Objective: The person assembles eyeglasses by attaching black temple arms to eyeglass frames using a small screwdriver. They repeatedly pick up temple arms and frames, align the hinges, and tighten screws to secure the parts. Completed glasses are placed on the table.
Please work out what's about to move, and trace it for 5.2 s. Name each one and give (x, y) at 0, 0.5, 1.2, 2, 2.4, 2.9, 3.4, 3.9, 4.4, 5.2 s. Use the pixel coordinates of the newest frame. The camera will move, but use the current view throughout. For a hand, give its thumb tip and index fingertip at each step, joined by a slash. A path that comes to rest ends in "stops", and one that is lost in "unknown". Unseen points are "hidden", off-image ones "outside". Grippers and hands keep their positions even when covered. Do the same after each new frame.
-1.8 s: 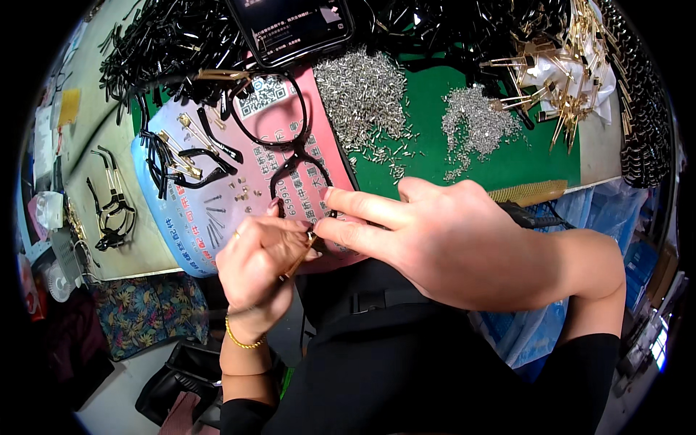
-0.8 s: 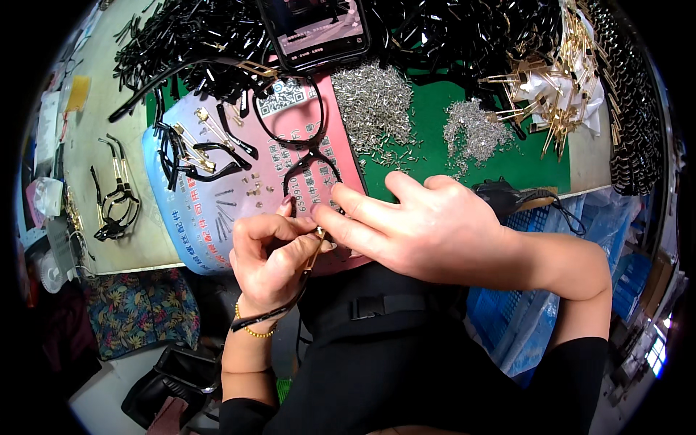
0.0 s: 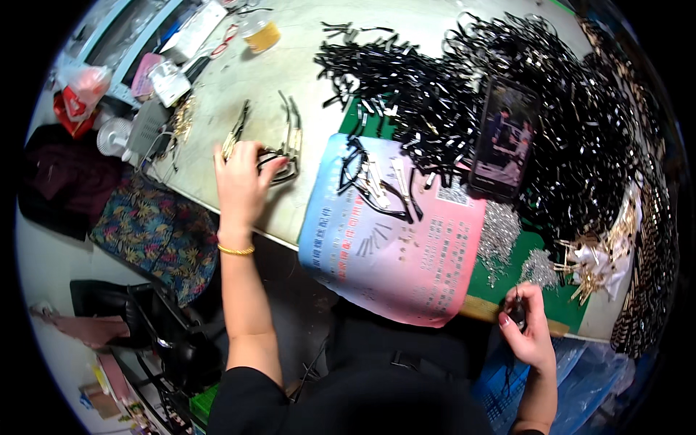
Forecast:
small black electric screwdriver: (518, 311) (528, 317) (548, 214) (533, 335) (533, 327) (528, 325) (521, 323) (515, 321) (508, 322) (493, 248)
black and gold temple arm: hidden hidden hidden (499, 318) (494, 323) (506, 276) (497, 266) (500, 271) (503, 280) (454, 319)
left hand: (285, 158)/(261, 148) (354, 155)/(361, 149) (348, 134)/(362, 126) (474, 324)/(500, 310) (449, 327)/(477, 316) (490, 305)/(496, 287) (477, 293)/(482, 288) (473, 296)/(483, 283) (463, 288)/(478, 269) (359, 163)/(371, 155)
right hand: (500, 317)/(512, 296) (515, 313)/(517, 298) (551, 232)/(554, 233) (511, 333)/(519, 332) (514, 337)/(524, 317) (523, 321)/(521, 293) (519, 321)/(515, 292) (510, 317)/(498, 293) (494, 324)/(501, 294) (475, 263)/(467, 245)

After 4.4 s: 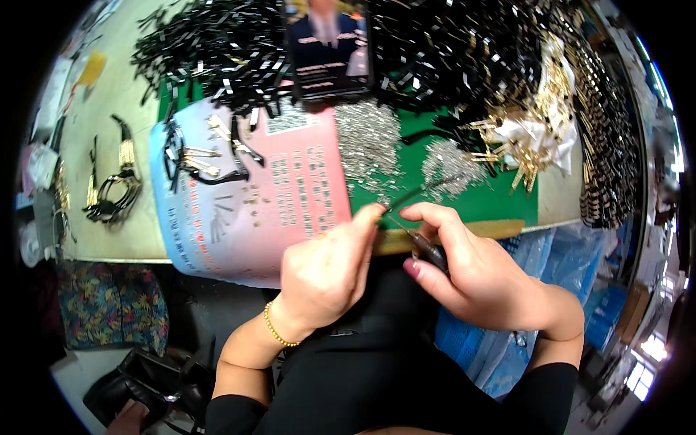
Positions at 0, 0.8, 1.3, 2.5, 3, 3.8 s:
small black electric screwdriver: (430, 252) (354, 168) (506, 223) (467, 231) (459, 236) (442, 245)
black and gold temple arm: (402, 199) (350, 276) (316, 322) (327, 333) (319, 301) (329, 304)
black and gold temple arm: hidden (286, 153) (359, 230) (358, 196) (370, 191) (391, 176)
left hand: (353, 227)/(357, 199) (184, 143)/(190, 128) (349, 251)/(357, 234) (368, 241)/(366, 230) (373, 230)/(373, 226) (376, 230)/(381, 212)
right hand: (410, 263)/(406, 219) (334, 199)/(317, 178) (484, 221)/(482, 219) (461, 242)/(459, 213) (460, 238)/(439, 209) (424, 245)/(400, 210)

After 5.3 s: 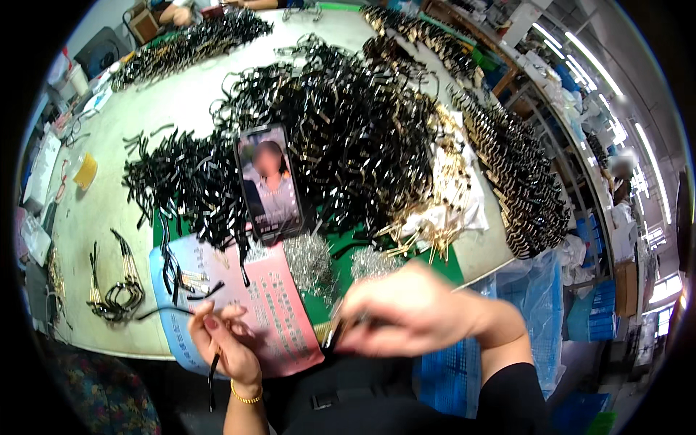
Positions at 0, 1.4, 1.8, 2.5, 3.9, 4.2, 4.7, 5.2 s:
small black electric screwdriver: hidden (456, 318) (451, 317) (444, 315) hidden (349, 318) (348, 320) (339, 316)
black and gold temple arm: (213, 372) (217, 352) (214, 355) (238, 372) (244, 308) (244, 302) (258, 318) (250, 304)
black and gold temple arm: (174, 310) (200, 295) (201, 296) (237, 297) (251, 282) (247, 283) (256, 296) (251, 284)
black eyeglass front frame: (332, 335) (284, 323) (283, 326) (285, 324) (301, 361) stops
left hand: (205, 320)/(206, 301) (230, 307)/(237, 294) (234, 306)/(242, 297) (256, 313)/(264, 306) (279, 307)/(283, 301) (280, 307)/(284, 301) (279, 316)/(285, 315) (282, 310)/(282, 301)
right hand: (351, 339)/(347, 322) (385, 317)/(347, 298) (374, 317)/(337, 298) (370, 326)/(338, 300) (365, 342)/(319, 323) (357, 333)/(314, 319) (358, 333)/(316, 321) (345, 328)/(301, 313)

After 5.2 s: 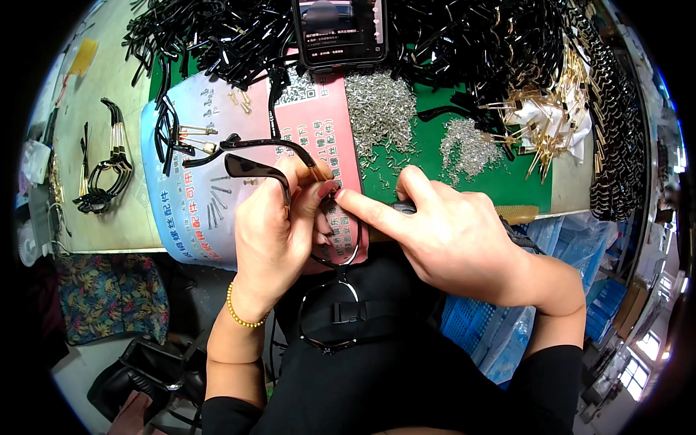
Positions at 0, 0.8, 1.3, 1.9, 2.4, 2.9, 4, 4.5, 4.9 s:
small black electric screwdriver: (405, 209) (505, 202) (550, 269) (466, 210) (521, 251) (503, 231) (504, 227) (495, 209) (497, 218)
black and gold temple arm: (272, 173) (283, 163) hidden hidden (271, 279) (271, 298) (280, 294) (321, 280) (319, 248)
black and gold temple arm: (277, 142) (297, 131) (247, 52) (247, 52) (224, 58) (234, 48) (217, 76) (265, 85) hidden
black eyeglass front frame: (337, 272) (335, 272) (305, 183) (305, 183) (314, 148) (315, 151) (313, 146) (324, 152) (326, 149)
left hand: (320, 185)/(323, 173) (326, 185)/(326, 175) (178, 159)/(197, 130) (253, 276)/(234, 279) (322, 242)/(312, 246) (328, 247)/(317, 243) (316, 243)/(317, 234) (327, 247)/(325, 240) (332, 227)/(326, 212)
right hand: (407, 228)/(350, 195) (379, 215)/(369, 177) (466, 229)/(435, 193) (466, 227)/(421, 183) (415, 256)/(355, 218) (406, 249)/(357, 216) (407, 248)/(352, 220) (378, 233)/(344, 203) (381, 223)/(351, 191)

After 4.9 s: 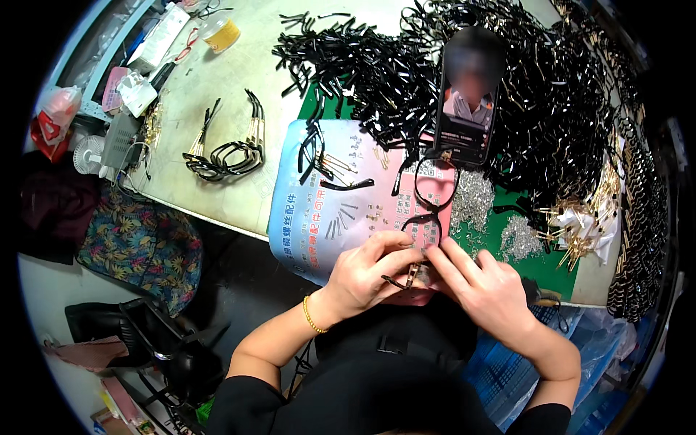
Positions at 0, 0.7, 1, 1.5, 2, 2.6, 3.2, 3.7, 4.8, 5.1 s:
small black electric screwdriver: (529, 289) (502, 290) (502, 295) (558, 247) (580, 235) (557, 291) (527, 311) (520, 310) hidden hidden
black eyeglass front frame: (430, 214) (228, 152) (236, 157) stops
black and gold temple arm: hidden hidden hidden hidden hidden (502, 278) (482, 296) (481, 299) (481, 234) (467, 230)
left hand: (413, 271)/(415, 258) (267, 157)/(247, 130) (312, 161)/(314, 147) (333, 132)/(329, 134) (403, 252)/(405, 237) (470, 300)/(489, 276) (461, 302)/(468, 291) (463, 302)/(452, 304) (466, 269)/(472, 258) (453, 269)/(457, 258)
right hand: (448, 278)/(437, 248) (497, 289)/(477, 274) (494, 291)/(477, 280) (553, 244)/(555, 234) (557, 223)/(565, 214) (535, 277)/(539, 280) (506, 305)/(503, 290) (498, 311)/(495, 289) (509, 301)/(499, 272) (511, 300)/(500, 269)

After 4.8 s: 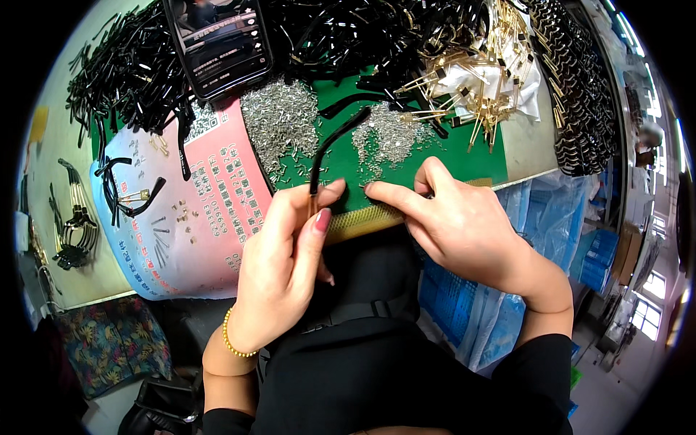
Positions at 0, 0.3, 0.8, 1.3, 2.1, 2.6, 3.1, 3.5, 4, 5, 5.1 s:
small black electric screwdriver: hidden hidden (376, 232) (385, 240) (233, 219) (477, 188) (464, 197) (441, 222) (438, 234) hidden hidden
black and gold temple arm: (320, 158) (294, 164) (312, 162) (340, 175) (160, 217) (157, 217) (159, 246) (315, 330) (331, 316) (272, 319) (272, 319)
black and gold temple arm: hidden hidden hidden hidden (153, 193) (161, 178) (155, 194) (398, 233) (407, 234) (302, 186) (302, 183)
left hand: (319, 216)/(326, 193) (298, 226)/(302, 206) (304, 222)/(309, 207) (315, 228)/(313, 200) (147, 193)/(138, 188) (157, 183)/(151, 173) (143, 207)/(134, 203) (333, 265)/(341, 256) (355, 261)/(359, 245) (304, 228)/(312, 217) (303, 227)/(312, 216)
right hand: (417, 218)/(379, 189) (419, 215)/(379, 186) (359, 240)/(325, 204) (366, 254)/(351, 211) (248, 231)/(225, 209) (452, 192)/(443, 180) (429, 197)/(434, 195) (377, 238)/(388, 224) (380, 249)/(388, 237) (416, 214)/(383, 185) (416, 214)/(382, 185)

